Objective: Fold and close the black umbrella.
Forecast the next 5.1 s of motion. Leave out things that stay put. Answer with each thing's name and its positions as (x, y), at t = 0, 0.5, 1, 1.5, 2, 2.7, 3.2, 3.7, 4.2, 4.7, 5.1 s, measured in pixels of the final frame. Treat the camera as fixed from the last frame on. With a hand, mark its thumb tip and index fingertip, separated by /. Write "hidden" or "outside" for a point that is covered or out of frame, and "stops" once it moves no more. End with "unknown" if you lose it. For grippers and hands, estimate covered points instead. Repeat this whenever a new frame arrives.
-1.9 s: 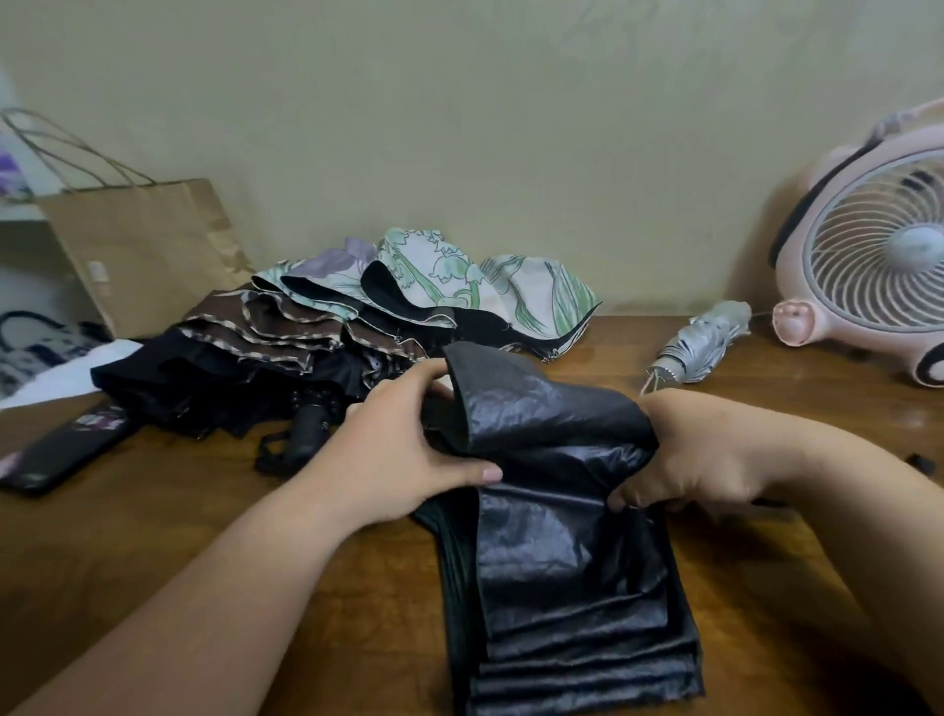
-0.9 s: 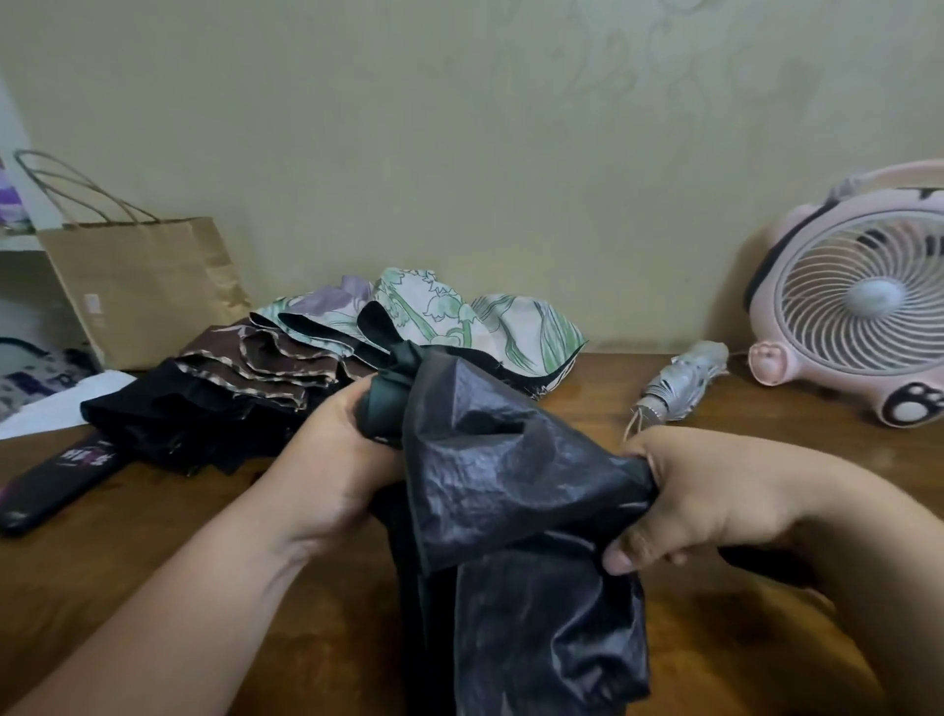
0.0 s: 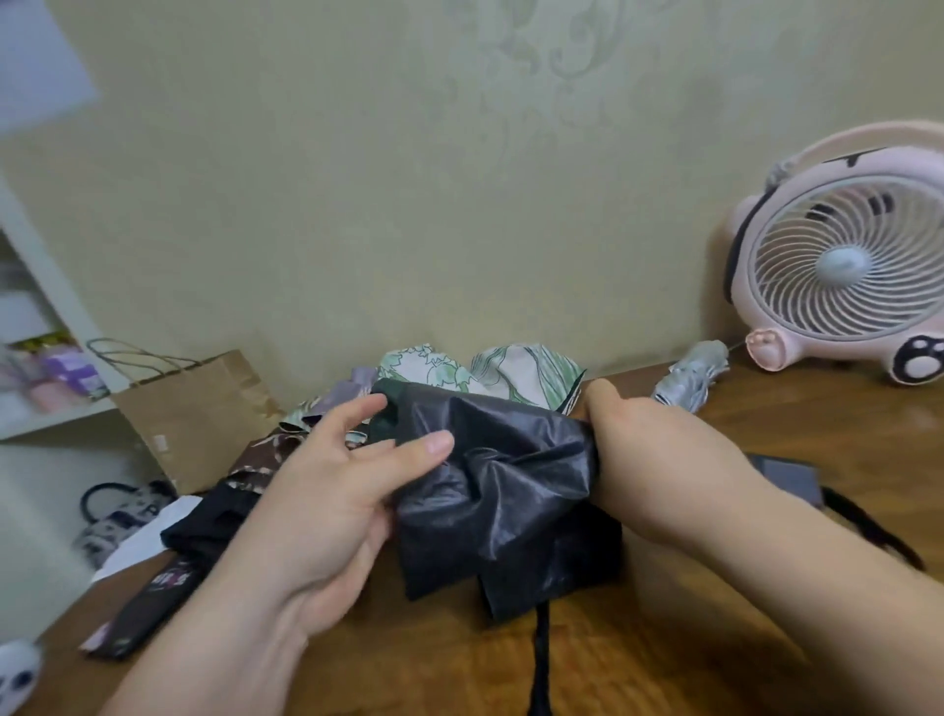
black folding umbrella with dark green lining: (501, 487) (501, 470) (500, 473) (516, 499) (502, 508) (503, 482) (497, 529) (514, 579) (537, 629) (570, 624) (550, 637)
left hand: (454, 451)/(408, 389) (485, 438)/(418, 375) (498, 433)/(452, 336) (466, 566)/(461, 479) (441, 537)/(387, 512) (298, 397)/(349, 388) (379, 450)/(486, 491) (408, 563)/(516, 568) (432, 532)/(458, 503) (580, 704)/(554, 507) (590, 708)/(558, 502)
right hand: (590, 442)/(600, 424) (573, 455)/(597, 432) (554, 511)/(583, 450) (580, 543)/(597, 493) (627, 528)/(582, 505) (589, 436)/(621, 518) (569, 452)/(618, 541) (554, 499)/(619, 586) (533, 534)/(605, 581) (548, 508)/(616, 509) (576, 659)/(600, 661)

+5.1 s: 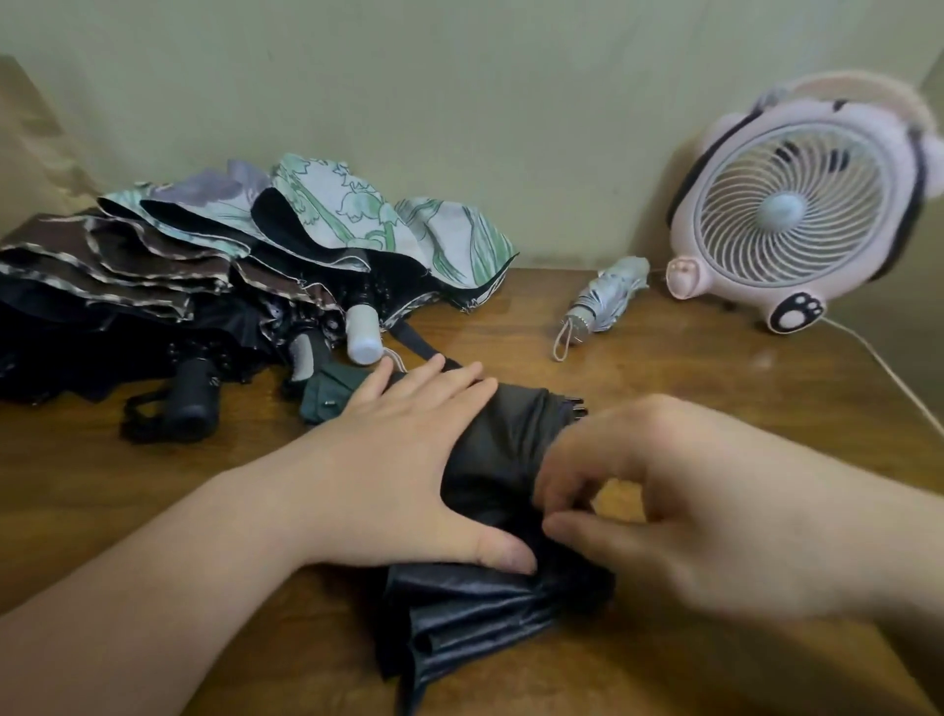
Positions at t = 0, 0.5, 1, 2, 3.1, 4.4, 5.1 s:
black folding umbrella with dark green lining: (494, 495) (506, 490) (485, 477) (505, 498) (496, 489) (498, 480) (485, 492)
left hand: (536, 563)/(503, 365) (547, 571)/(510, 363) (549, 561)/(507, 359) (495, 520)/(518, 361) (457, 436)/(506, 393) unknown
right hand: (538, 516)/(556, 519) (544, 446)/(563, 399) (486, 486)/(496, 377) (536, 418)/(540, 358) (572, 407)/(574, 339) (601, 409)/(605, 323) (576, 426)/(568, 414)

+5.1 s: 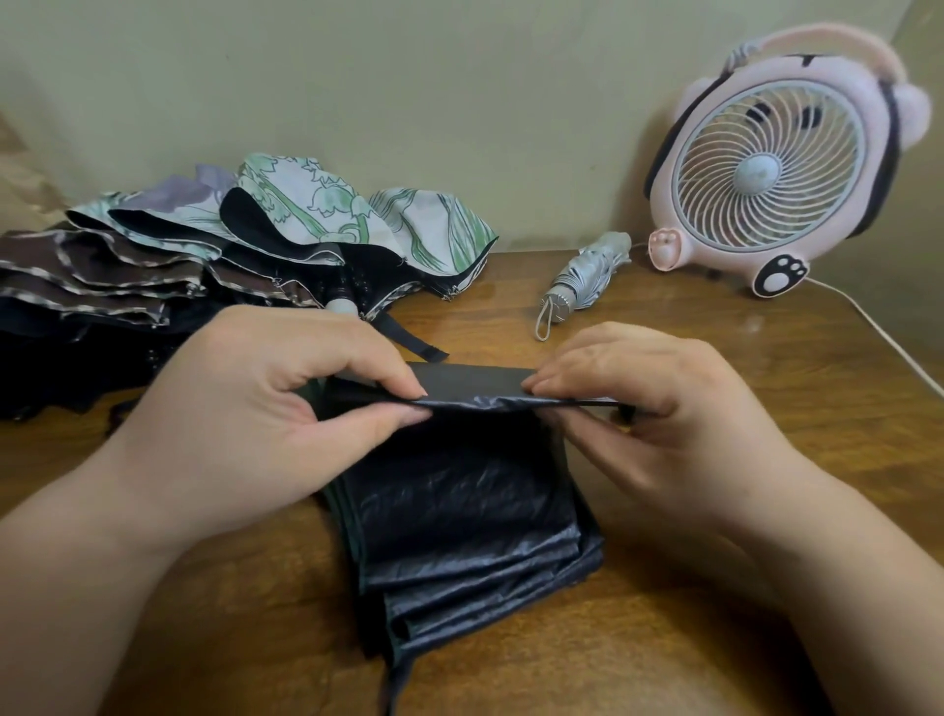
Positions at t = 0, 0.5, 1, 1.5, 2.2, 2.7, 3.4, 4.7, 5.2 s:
black folding umbrella with dark green lining: (460, 472) (450, 484) (453, 481) (470, 478) (499, 505) (479, 486) (499, 314) (381, 330) (345, 324)
right hand: (546, 401)/(538, 390) (541, 486)/(544, 495) (574, 444)/(530, 409) (566, 422)/(505, 388) (600, 419)/(579, 408) (609, 401)/(540, 308) (695, 271)/(562, 251) (555, 397)/(595, 411) (547, 399)/(576, 416)

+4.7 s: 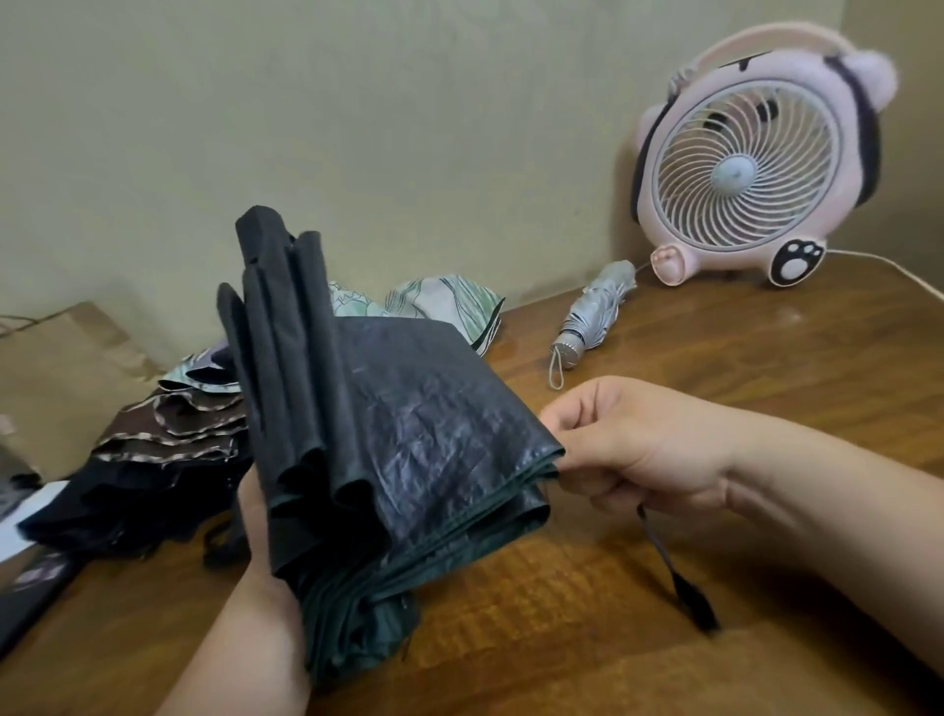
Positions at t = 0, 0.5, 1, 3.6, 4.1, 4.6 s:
black folding umbrella with dark green lining: (369, 443) (338, 447) (369, 429) (400, 453) (409, 446) (399, 448)
right hand: (536, 464)/(569, 473) (528, 468)/(554, 480) (580, 440)/(594, 437) (443, 478)/(454, 443) (441, 495)/(429, 473) (448, 480)/(448, 449)

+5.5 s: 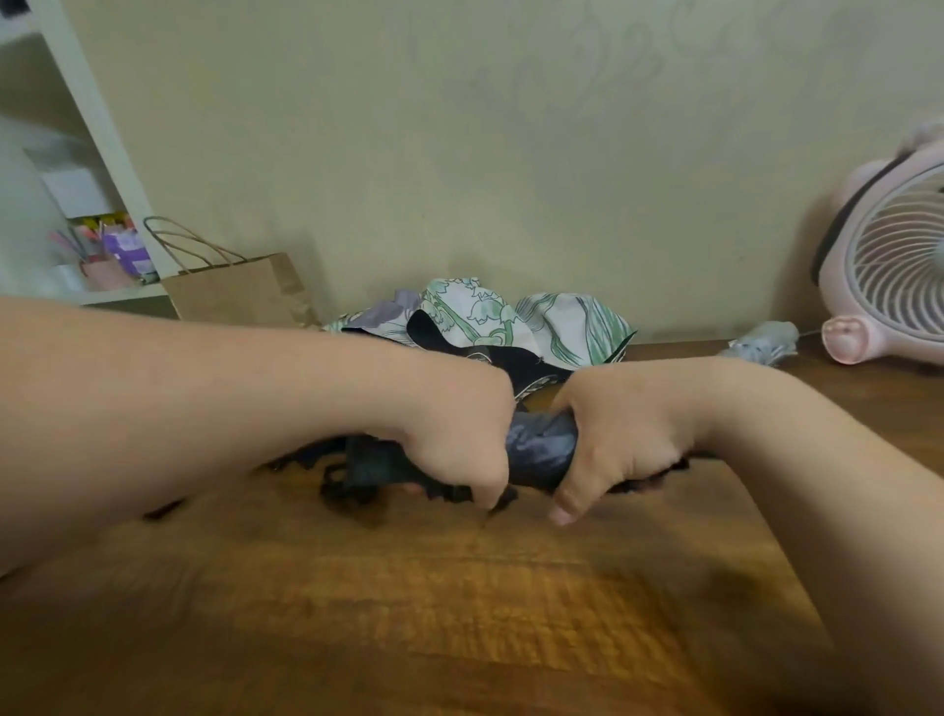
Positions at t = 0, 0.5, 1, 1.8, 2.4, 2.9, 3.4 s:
black folding umbrella with dark green lining: (534, 450) (498, 454) (509, 374) (493, 340) (416, 372) (429, 389) (425, 393)
right hand: (557, 519)/(579, 476) (586, 498)/(592, 489) (542, 445)/(563, 431) (484, 452)/(485, 469) (429, 313)/(495, 297) (477, 319)/(475, 325) (493, 330)/(496, 331)

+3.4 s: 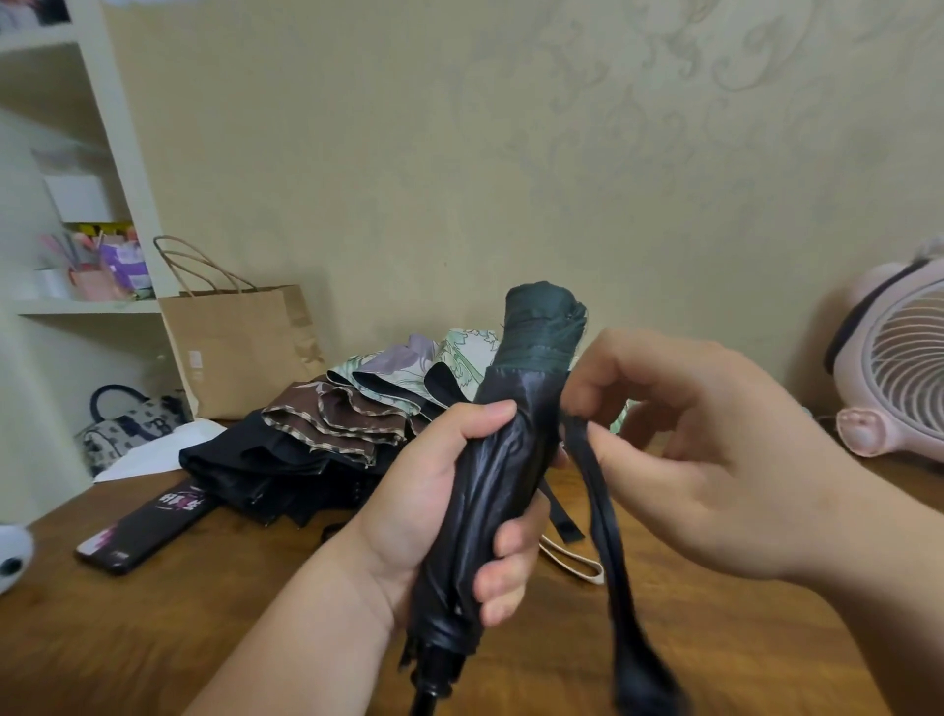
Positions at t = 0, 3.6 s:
black folding umbrella with dark green lining: (494, 487) (558, 530)
left hand: (530, 405)/(556, 512) (631, 489)/(619, 537)
right hand: (579, 423)/(583, 426) (618, 510)/(616, 499)

